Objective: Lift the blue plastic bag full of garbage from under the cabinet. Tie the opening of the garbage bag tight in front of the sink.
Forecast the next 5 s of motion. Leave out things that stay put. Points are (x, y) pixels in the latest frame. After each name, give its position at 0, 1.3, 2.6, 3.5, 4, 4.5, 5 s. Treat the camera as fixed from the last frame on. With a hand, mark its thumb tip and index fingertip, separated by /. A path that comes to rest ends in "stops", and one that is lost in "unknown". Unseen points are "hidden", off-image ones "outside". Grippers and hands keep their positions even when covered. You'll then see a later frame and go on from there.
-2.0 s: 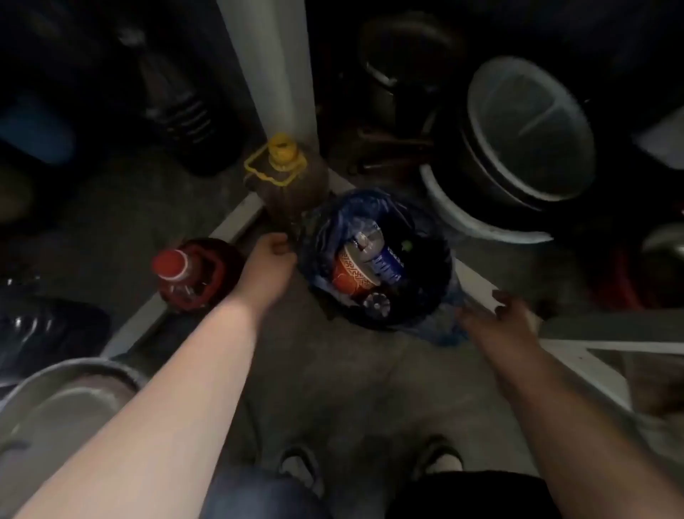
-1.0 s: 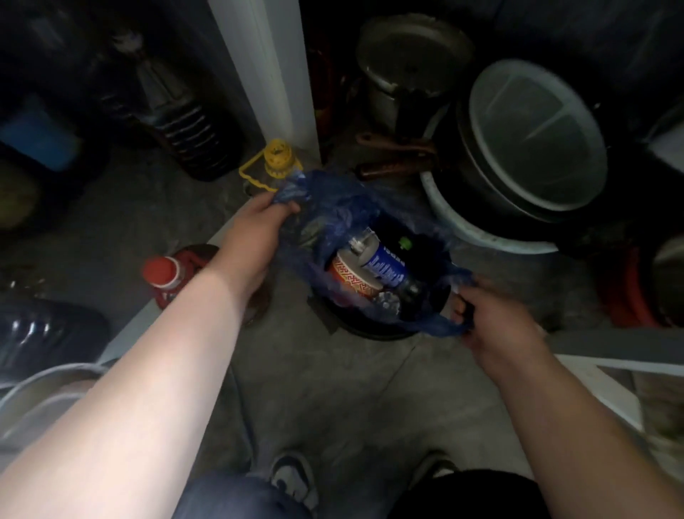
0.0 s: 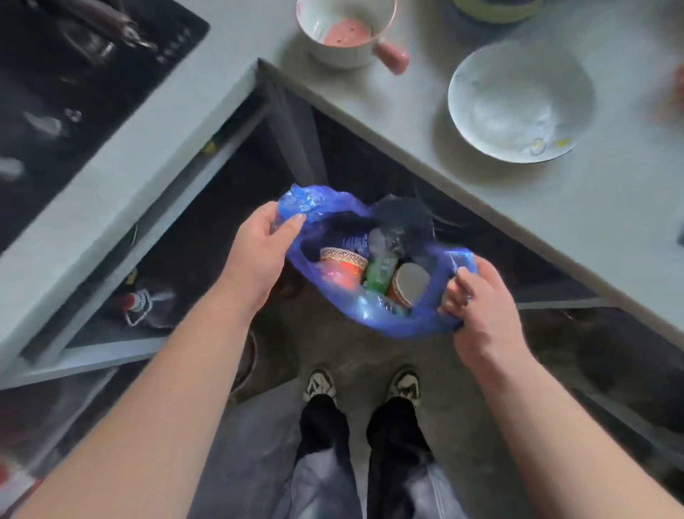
blue plastic garbage bag: (372, 268) outside outside outside outside outside outside
left hand: (303, 217)/(308, 219) outside outside unknown
right hand: (454, 279)/(442, 262) outside unknown

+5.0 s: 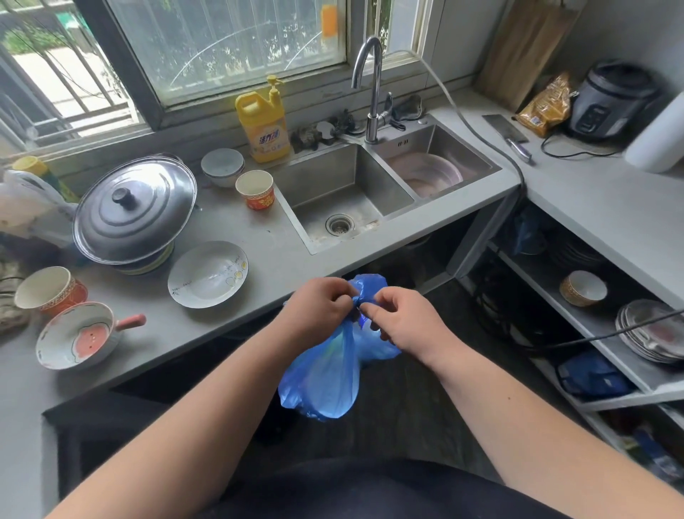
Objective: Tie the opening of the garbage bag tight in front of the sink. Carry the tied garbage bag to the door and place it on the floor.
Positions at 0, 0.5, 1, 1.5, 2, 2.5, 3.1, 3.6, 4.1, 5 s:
blue plastic garbage bag: (337, 358) (347, 329) (344, 306) (354, 305) (349, 327) (344, 363) (435, 326) (532, 280) (679, 198) outside
left hand: (341, 298)/(357, 303) (292, 261)/(302, 264) (294, 242)/(311, 241) (305, 252)/(319, 258) (338, 261)/(343, 270) (373, 290)/(380, 284) (319, 248)/(330, 243) (433, 184)/(445, 179) (582, 124)/(596, 121) outside
right hand: (363, 304)/(379, 318) (406, 275)/(411, 290) (439, 254)/(430, 266) (449, 273)/(441, 281) (416, 276)/(410, 274) (361, 291)/(359, 289) (460, 263)/(454, 264) (578, 225)/(576, 223) outside outside

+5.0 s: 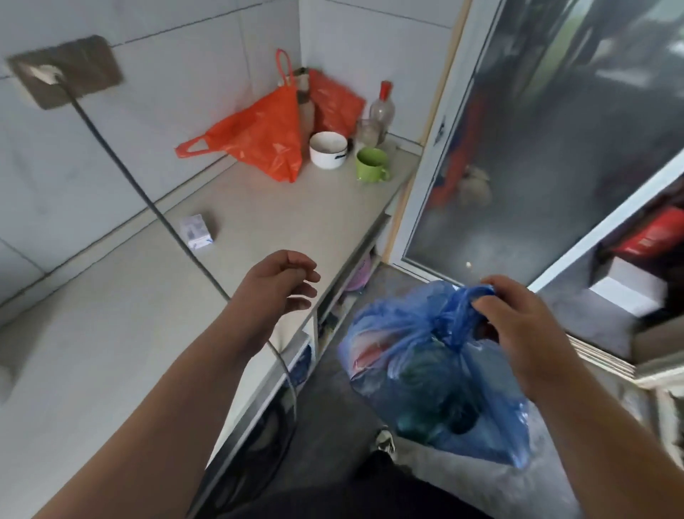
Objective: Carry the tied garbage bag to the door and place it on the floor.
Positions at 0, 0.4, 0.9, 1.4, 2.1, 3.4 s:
blue plastic garbage bag: (433, 372) (518, 319) (515, 251) (554, 213) (561, 275) (505, 304)
left hand: (297, 278)/(314, 269) (400, 218)/(414, 214) (449, 177)/(459, 175) (520, 181)/(532, 178) (539, 241)/(550, 241) (490, 288)/(495, 289)
right hand: (472, 300)/(462, 302) (532, 273)/(528, 271) (544, 234)/(539, 230) (572, 225)/(577, 214) (564, 278)/(557, 274) (503, 310)/(506, 306)

